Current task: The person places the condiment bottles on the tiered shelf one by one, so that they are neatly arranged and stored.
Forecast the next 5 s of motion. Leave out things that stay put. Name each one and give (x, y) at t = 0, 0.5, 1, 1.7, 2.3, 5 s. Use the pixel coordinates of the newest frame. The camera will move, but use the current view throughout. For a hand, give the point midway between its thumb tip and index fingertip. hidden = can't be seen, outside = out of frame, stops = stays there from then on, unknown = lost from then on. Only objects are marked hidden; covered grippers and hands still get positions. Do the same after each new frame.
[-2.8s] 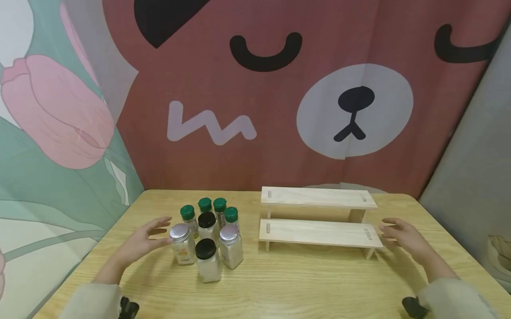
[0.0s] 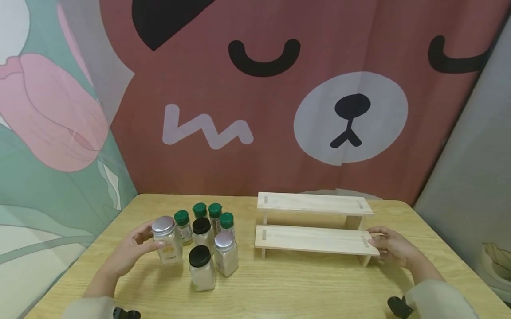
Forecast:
silver-lidded glass jar with orange label: (167, 240) (170, 220) (188, 206) (222, 203) (255, 198) (341, 190)
left hand: (165, 232) (166, 210) (184, 194) (220, 188) (253, 184) (348, 178)

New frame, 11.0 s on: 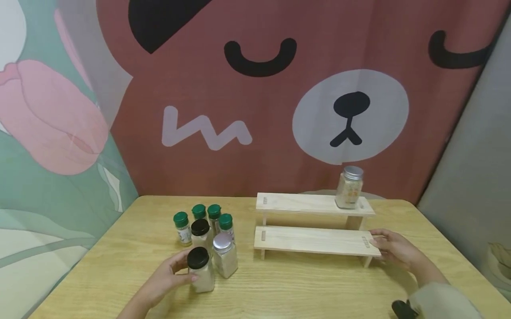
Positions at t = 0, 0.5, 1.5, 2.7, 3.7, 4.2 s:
black-lidded glass jar of white powder: (201, 270) (201, 271) (202, 265) (248, 232) (288, 206) (304, 197)
left hand: (200, 262) (201, 263) (203, 252) (247, 219) (287, 192) (305, 184)

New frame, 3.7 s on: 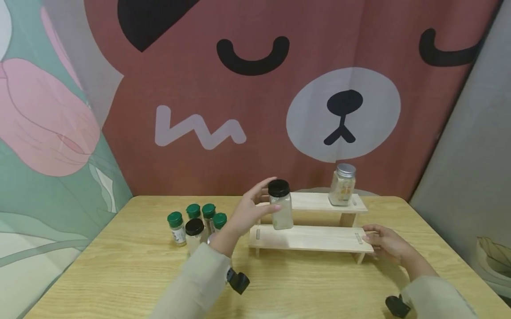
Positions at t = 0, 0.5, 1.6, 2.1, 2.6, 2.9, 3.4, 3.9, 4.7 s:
black-lidded glass jar of white powder: (281, 205) (297, 196) (311, 186) (315, 187) stops
left hand: (281, 191) (299, 183) (316, 174) (319, 175) (322, 176) (322, 175) (312, 173) (303, 176) (264, 190)

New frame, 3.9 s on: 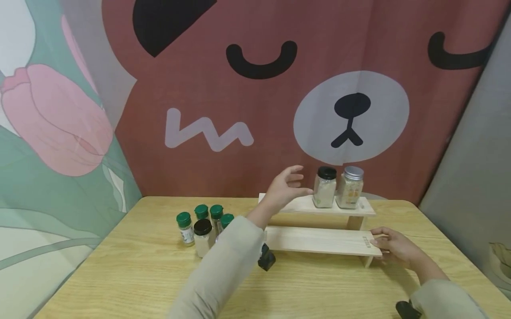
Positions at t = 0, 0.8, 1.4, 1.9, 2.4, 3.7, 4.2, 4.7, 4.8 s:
left hand: (310, 178) (272, 191) (241, 205) (227, 215) (222, 227) (229, 243) stops

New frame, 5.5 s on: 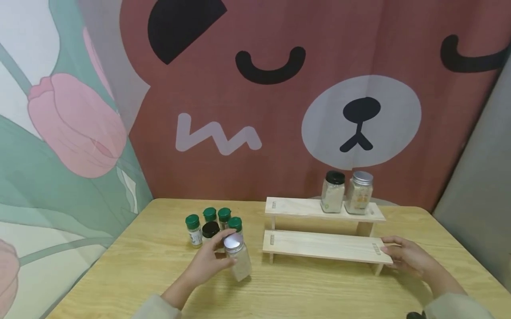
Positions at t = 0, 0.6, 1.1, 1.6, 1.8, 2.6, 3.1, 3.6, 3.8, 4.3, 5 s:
silver-lidded glass jar of pale powder: (238, 258) (248, 239) (262, 226) (273, 214) (279, 208) (297, 198) (304, 192) (306, 192) (308, 191) stops
left hand: (239, 245) (248, 228) (259, 213) (271, 202) (277, 196) (297, 185) (308, 181) (311, 180) (313, 180) stops

